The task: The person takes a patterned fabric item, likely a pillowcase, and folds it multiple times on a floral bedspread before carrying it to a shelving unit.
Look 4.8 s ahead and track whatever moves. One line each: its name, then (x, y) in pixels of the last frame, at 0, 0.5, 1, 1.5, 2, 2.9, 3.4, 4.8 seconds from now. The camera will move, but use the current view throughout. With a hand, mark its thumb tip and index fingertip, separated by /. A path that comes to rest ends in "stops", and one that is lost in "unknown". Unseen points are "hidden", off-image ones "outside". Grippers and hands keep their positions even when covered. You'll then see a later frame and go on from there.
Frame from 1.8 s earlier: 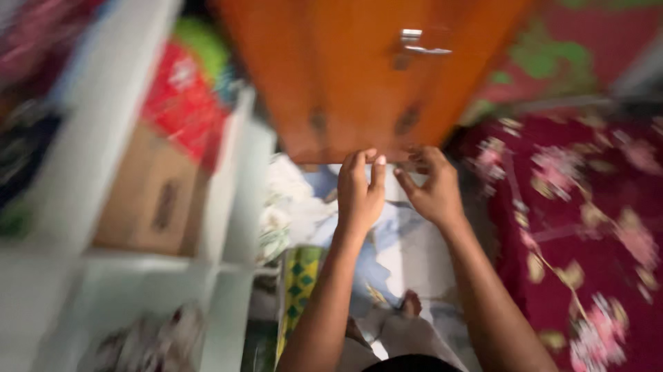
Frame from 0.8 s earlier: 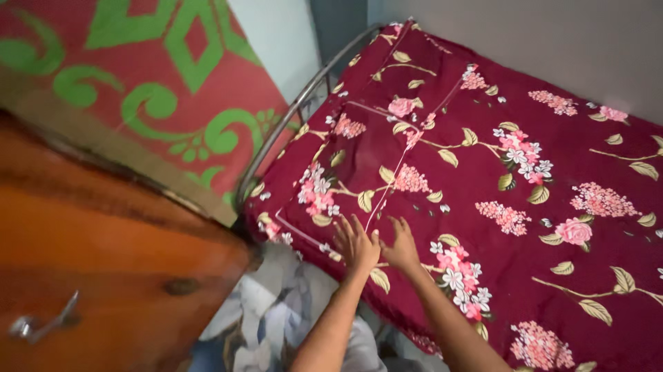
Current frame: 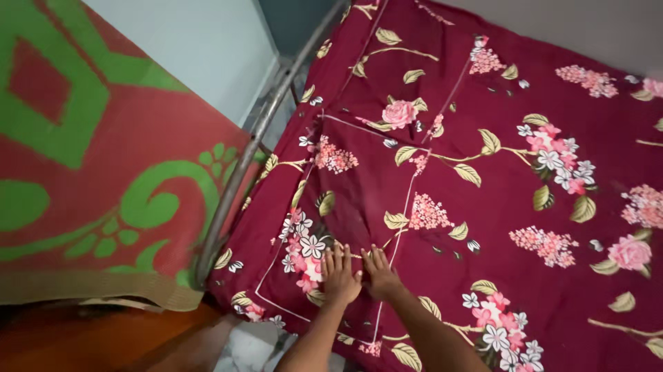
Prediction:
maroon floral pillowcase: (342, 222) (344, 216) (358, 215) (451, 256) (449, 269) (443, 272) (462, 255) (534, 306)
blue patterned pillow: hidden hidden hidden (358, 189) (363, 206) (358, 219) (430, 249) (517, 302)
left hand: (360, 270)/(344, 245) (352, 253)/(334, 232) (343, 247)/(337, 242) (386, 250)/(354, 240) (367, 244)/(354, 222) (356, 233)/(341, 231) (426, 286)/(421, 260) (500, 220)/(503, 218)
right hand: (361, 282)/(361, 247) (361, 255)/(372, 229) (368, 254)/(373, 252) (433, 315)/(421, 300) (495, 308)/(517, 292) (487, 323)/(524, 304) (449, 287)/(465, 262) (520, 355)/(537, 314)

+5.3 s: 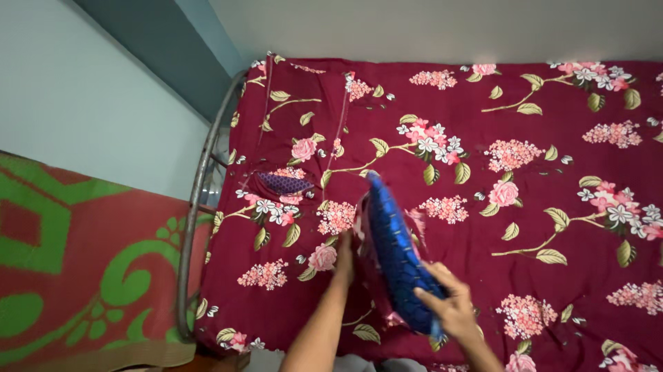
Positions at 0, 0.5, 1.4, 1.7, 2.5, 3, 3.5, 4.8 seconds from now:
maroon floral pillowcase: (373, 263) (351, 270) (360, 234) (344, 225) (357, 227) (351, 229) (368, 282) (363, 296)
blue patterned pillow: (399, 258) (399, 279) (343, 261) (341, 293) (337, 262) (329, 237) (327, 235) (351, 234)
left hand: (344, 227)/(357, 226) (330, 252)/(345, 247) (350, 259)/(339, 249) (350, 279)/(343, 257) (335, 242)/(334, 233) (340, 283)/(318, 262) (322, 252)/(314, 239) (345, 278)/(340, 260)
right hand: (417, 293)/(419, 264) (430, 315)/(418, 264) (352, 305)/(348, 263) (365, 209)/(362, 195) (353, 295)/(364, 262) (350, 275)/(353, 248) (378, 274)/(375, 262) (363, 291)/(357, 250)

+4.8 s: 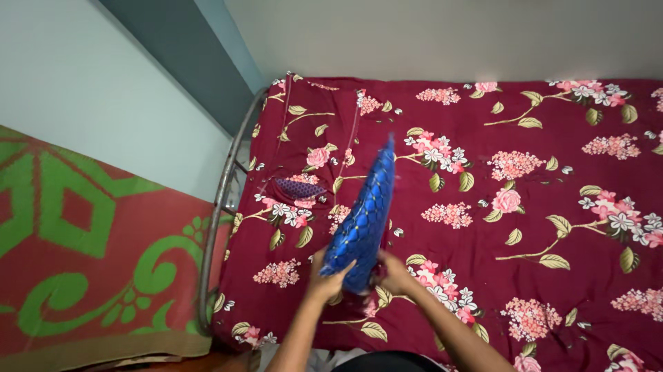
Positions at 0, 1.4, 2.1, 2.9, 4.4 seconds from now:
maroon floral pillowcase: (373, 284) (404, 257) (414, 257) (450, 246) (428, 197)
blue patterned pillow: (363, 222) (317, 268) (328, 283) (324, 275) (364, 286)
left hand: (356, 260)/(352, 245) (356, 259)/(349, 241) (361, 280)/(360, 280) (369, 267)/(371, 261) (366, 252)/(358, 244)
right hand: (372, 279)/(368, 243) (372, 273)/(364, 255) (402, 282)/(401, 262) (413, 257)/(397, 237) (435, 255)/(470, 232)

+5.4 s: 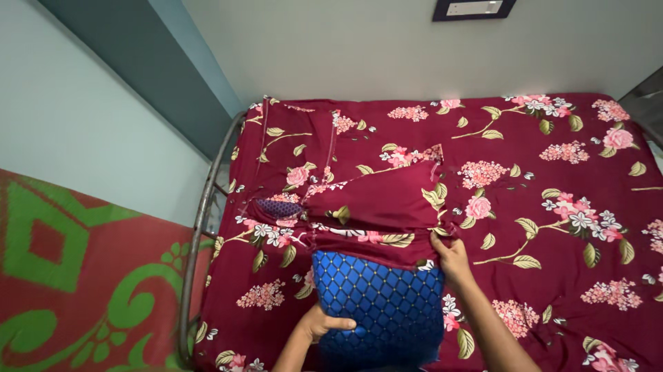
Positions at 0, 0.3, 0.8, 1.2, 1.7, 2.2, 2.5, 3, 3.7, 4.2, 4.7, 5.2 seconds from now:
maroon floral pillowcase: (378, 207) (377, 203) (390, 195) (391, 189) (380, 195) (378, 209) (377, 214) (374, 218) (382, 209) (391, 212) (444, 203) (438, 221)
blue patterned pillow: (380, 308) (375, 300) (377, 286) (402, 269) (447, 276) (417, 285) (421, 286) (414, 289) (415, 287) (413, 282) (407, 281) (331, 273)
left hand: (353, 326)/(359, 298) (347, 314)/(351, 282) (348, 316)/(346, 271) (384, 255)/(367, 225) (412, 222)/(414, 217) (422, 233)/(415, 222) (409, 227)/(415, 216) (406, 220)/(397, 207) (422, 235)/(417, 235) (363, 227)/(330, 213) (384, 249)/(378, 225) (413, 255)/(404, 249)
right hand: (433, 236)/(429, 236) (428, 266)/(425, 255) (435, 228)/(430, 223) (412, 239)/(423, 221) (409, 233)/(416, 221) (411, 254)/(419, 238) (408, 258)/(417, 236) (411, 267)/(428, 237) (410, 265)/(427, 242) (425, 259)/(433, 258) (472, 261)/(477, 242) (431, 250)/(462, 227)

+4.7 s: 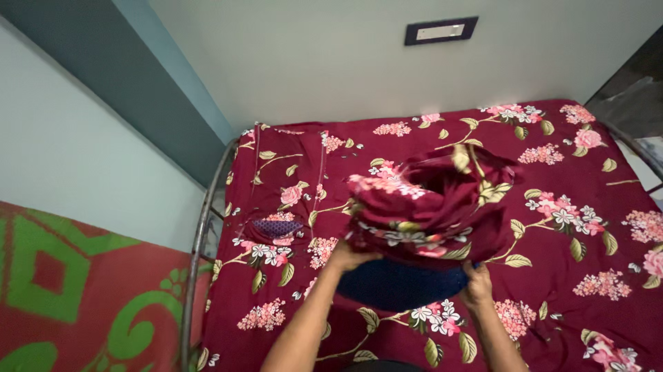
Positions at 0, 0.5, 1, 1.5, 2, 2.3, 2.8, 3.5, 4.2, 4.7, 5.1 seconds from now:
maroon floral pillowcase: (430, 207) (421, 221) (426, 227) (408, 230) (414, 226) (436, 226) (447, 229) (417, 228) (414, 223) (411, 240) (424, 237)
blue patterned pillow: (402, 283) (327, 278) (339, 303) (335, 293) (374, 284) (369, 279) (388, 272) (384, 259) (372, 258) (352, 281) (363, 271)
left hand: (378, 253)/(370, 232) (405, 255)/(396, 251) (400, 270)/(389, 265) (397, 264)/(390, 258) (394, 271)/(387, 259) (404, 268)/(391, 243) (413, 263)/(402, 254) (375, 250)/(366, 233) (381, 259)/(371, 239) (400, 274)/(394, 252) (386, 269)/(376, 247)
right hand: (462, 259)/(465, 242) (419, 247)/(445, 223) (460, 197)/(471, 190) (425, 220)/(421, 216) (414, 220)/(418, 205) (397, 223)/(403, 222) (414, 215)/(417, 222) (409, 226)/(420, 222) (431, 216)/(428, 217) (430, 224)/(427, 240) (447, 222)/(446, 241)

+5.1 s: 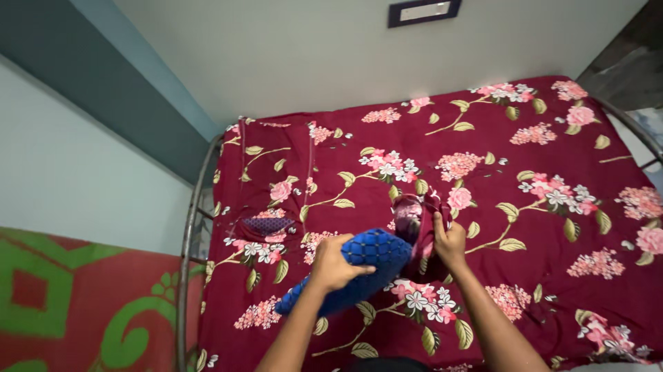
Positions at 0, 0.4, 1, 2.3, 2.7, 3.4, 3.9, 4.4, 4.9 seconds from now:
blue patterned pillow: (352, 271) (377, 313) (367, 321) (326, 264) (331, 258) (336, 262) stops
purple pillow in floral case: (277, 176) (277, 176) (277, 176) (277, 176) (277, 176) (274, 166) (289, 196) (306, 230) (320, 245)
left hand: (374, 270)/(362, 248) (323, 282)/(320, 276) (306, 301)/(292, 300) (255, 254)/(250, 250) (275, 250)/(261, 236) (299, 270)/(288, 238) (280, 246)/(266, 245) (298, 264)/(297, 261) (314, 260)/(302, 245)
right hand: (436, 214)/(437, 234) (430, 210)/(432, 229) (421, 208)/(427, 211) (334, 237)/(334, 223) (320, 237)/(320, 220) (282, 193)/(283, 196) (315, 218)/(314, 221) (341, 250)/(336, 256) (369, 276)/(373, 275)

